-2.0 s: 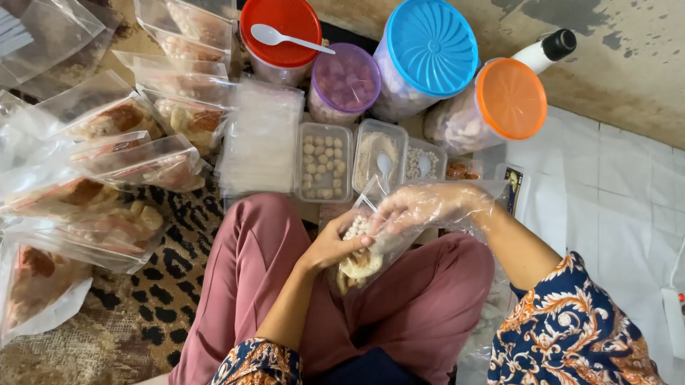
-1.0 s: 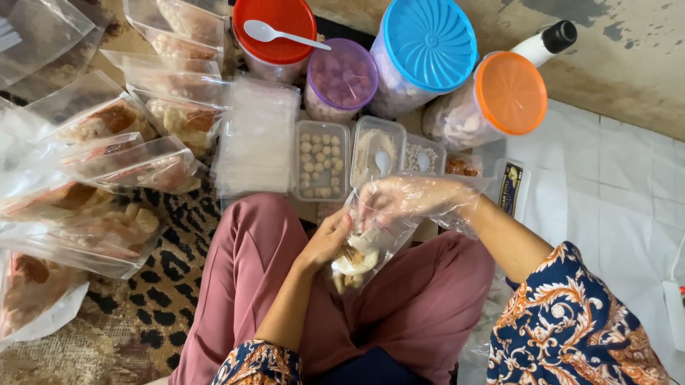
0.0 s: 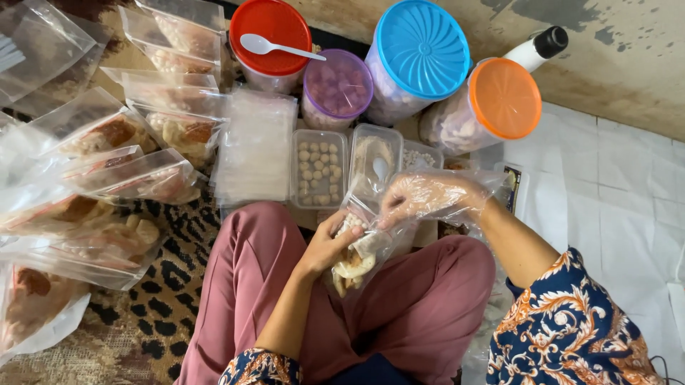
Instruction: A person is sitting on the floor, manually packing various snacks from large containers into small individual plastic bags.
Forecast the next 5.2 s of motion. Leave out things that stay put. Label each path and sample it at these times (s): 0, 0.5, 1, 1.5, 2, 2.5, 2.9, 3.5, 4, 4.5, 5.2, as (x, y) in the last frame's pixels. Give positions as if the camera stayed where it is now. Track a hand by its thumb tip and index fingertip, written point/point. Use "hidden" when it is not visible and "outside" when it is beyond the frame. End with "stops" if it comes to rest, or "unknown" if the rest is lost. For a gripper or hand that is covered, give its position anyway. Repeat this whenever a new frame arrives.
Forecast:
clear zip bag of mixed snacks: (359, 248) (357, 249) (359, 249) (360, 249) (359, 244) (358, 248) (358, 241) (359, 241) (342, 242) (338, 232) (335, 228)
left hand: (364, 228)/(365, 213) (358, 222)/(367, 212) (352, 224)/(361, 211) (371, 253)/(365, 208) (370, 243)/(364, 209) (358, 232)/(363, 207) (367, 247)/(363, 217) (371, 242)/(364, 212) (346, 225)/(340, 210) (335, 218)/(338, 211) (334, 217)/(334, 207)
right hand: (379, 231)/(386, 231) (381, 219)/(371, 227) (372, 214)/(372, 229) (371, 216)/(369, 223) (366, 214)/(381, 224) (366, 218)/(372, 229) (359, 208)/(365, 216) (362, 209)/(371, 222) (512, 126)/(500, 120) (480, 199)/(480, 201) (481, 195)/(500, 183)

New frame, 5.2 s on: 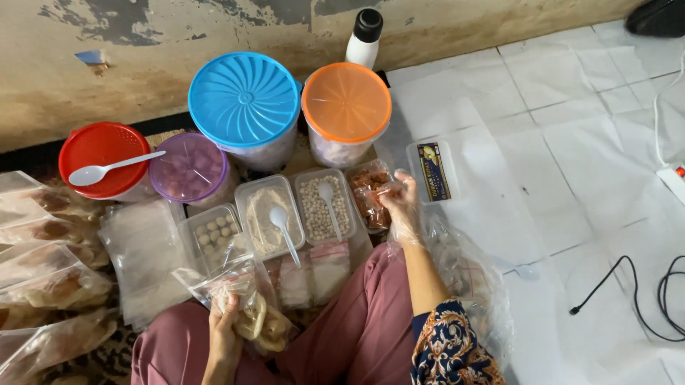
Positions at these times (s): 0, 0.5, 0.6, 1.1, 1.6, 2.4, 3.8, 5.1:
clear zip bag of mixed snacks: (244, 303) (248, 305) (247, 305) (247, 302) (248, 303) (261, 312) (255, 338) (236, 340)
small red seasoning packet: (383, 191) (383, 192) (381, 189) (388, 191) (375, 200) (236, 263) (266, 346) (261, 318)
left hand: (234, 295)/(240, 280) (236, 296)/(240, 282) (235, 296)/(238, 281) (237, 295)/(239, 282) (240, 293)/(243, 280) (268, 307)/(258, 288) (252, 304)/(271, 293) (251, 324)/(249, 305)
right hand: (380, 198)/(396, 176) (381, 195)/(384, 183) (382, 195)/(388, 179) (402, 186)/(394, 183) (388, 191)/(383, 195) (247, 264)/(230, 256) (273, 345)/(263, 347) (204, 299)/(209, 283)

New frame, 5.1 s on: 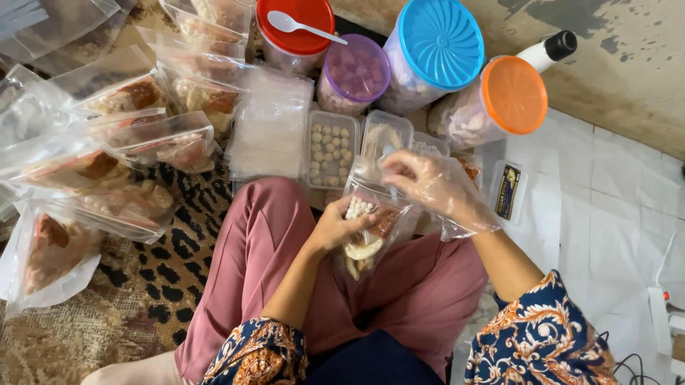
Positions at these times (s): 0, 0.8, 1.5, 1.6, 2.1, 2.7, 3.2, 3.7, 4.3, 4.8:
clear zip bag of mixed snacks: (368, 227) (388, 274) (413, 292) (414, 291) (418, 291) (408, 290) (417, 281) (416, 281) (414, 276) (414, 275)
small red seasoning packet: (384, 221) (402, 265) (427, 286) (428, 286) (432, 285) (423, 286) hidden hidden hidden hidden
left hand: (379, 221)/(373, 207) (389, 254)/(382, 252) (412, 250)/(413, 249) (410, 249)/(415, 248) (409, 253)/(412, 251) (414, 254)/(416, 257) (423, 269)/(419, 264) (427, 274)/(419, 263) (407, 271)/(399, 267) (403, 283)/(396, 268)
right hand: (385, 178)/(383, 168) (393, 240)/(397, 231) (421, 250)/(421, 246) (434, 252)/(429, 248) (464, 256)/(447, 246) (413, 253)/(411, 251) (431, 267)/(430, 265) (426, 263)/(423, 262) (427, 267)/(423, 266) (431, 270)/(427, 273)

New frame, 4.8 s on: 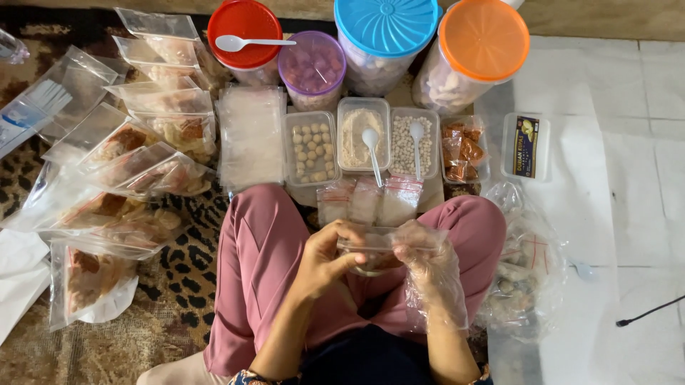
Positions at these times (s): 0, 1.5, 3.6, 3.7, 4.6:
clear zip bag of mixed snacks: (375, 250) (378, 245) (399, 225) (394, 230) (382, 230)
left hand: (365, 259)/(359, 246) (366, 248)/(360, 252) (384, 299)/(366, 221) (383, 290)/(361, 219) (353, 276)/(367, 235)
right hand: (388, 242)/(389, 246) (403, 265)/(442, 196) (417, 241)/(386, 211) (388, 252)/(386, 220) (374, 259)/(363, 252)

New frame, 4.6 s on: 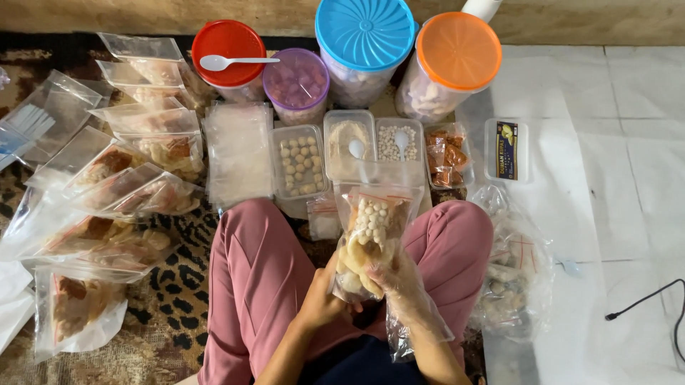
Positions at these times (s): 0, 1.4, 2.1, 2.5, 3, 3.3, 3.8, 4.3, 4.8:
clear zip bag of mixed snacks: (371, 240) (358, 239) (355, 242) (188, 327) (119, 307) (115, 302) (117, 298) (109, 310) (109, 310)
left hand: (347, 287)/(358, 245) (329, 242)/(333, 249) (363, 300)/(357, 242) (202, 307)/(212, 295) (150, 303)/(122, 308) (147, 294)/(102, 332) (148, 293)/(103, 335) (157, 333)/(162, 337) (241, 246)/(283, 221)
right hand: (364, 269)/(354, 263) (396, 253)/(385, 245) (388, 252)/(385, 247) (346, 255)/(340, 252) (353, 252)/(347, 249) (344, 262)/(336, 259) (340, 262)/(333, 259) (346, 260)/(341, 258) (382, 264)/(375, 254)

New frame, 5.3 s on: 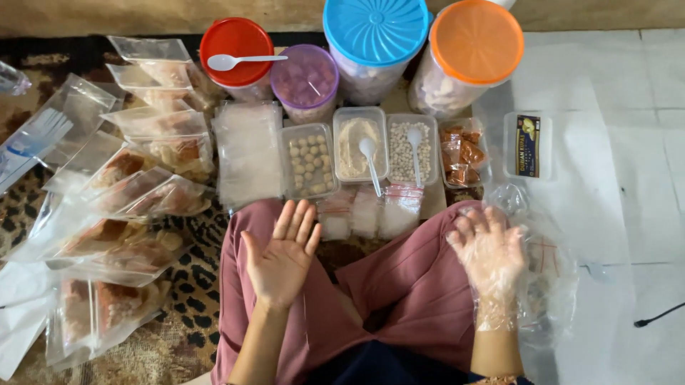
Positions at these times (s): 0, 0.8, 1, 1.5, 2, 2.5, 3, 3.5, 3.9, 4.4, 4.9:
small empty zip bag: (335, 215) (335, 215) (335, 215) (336, 215) (333, 213) (335, 212) (325, 213) (355, 245) (355, 238) (360, 246) (364, 246)
left hand: (240, 230)/(292, 202) (371, 230)/(374, 214) (374, 231)/(377, 219) (334, 227)/(337, 221) (339, 240)/(343, 219) (339, 233)/(336, 228) (317, 206)/(316, 207) (339, 242)/(337, 242) (337, 238)/(332, 231) (362, 247)/(359, 244) (364, 245)/(361, 246)
right hand: (516, 229)/(488, 208) (512, 216)/(489, 193) (511, 217)/(489, 193) (508, 215)/(485, 192) (507, 215)/(486, 193) (510, 214)/(487, 192) (497, 211)/(477, 193) (376, 242)/(361, 240) (377, 240)/(374, 241) (362, 248)/(365, 256) (359, 246)/(363, 254)

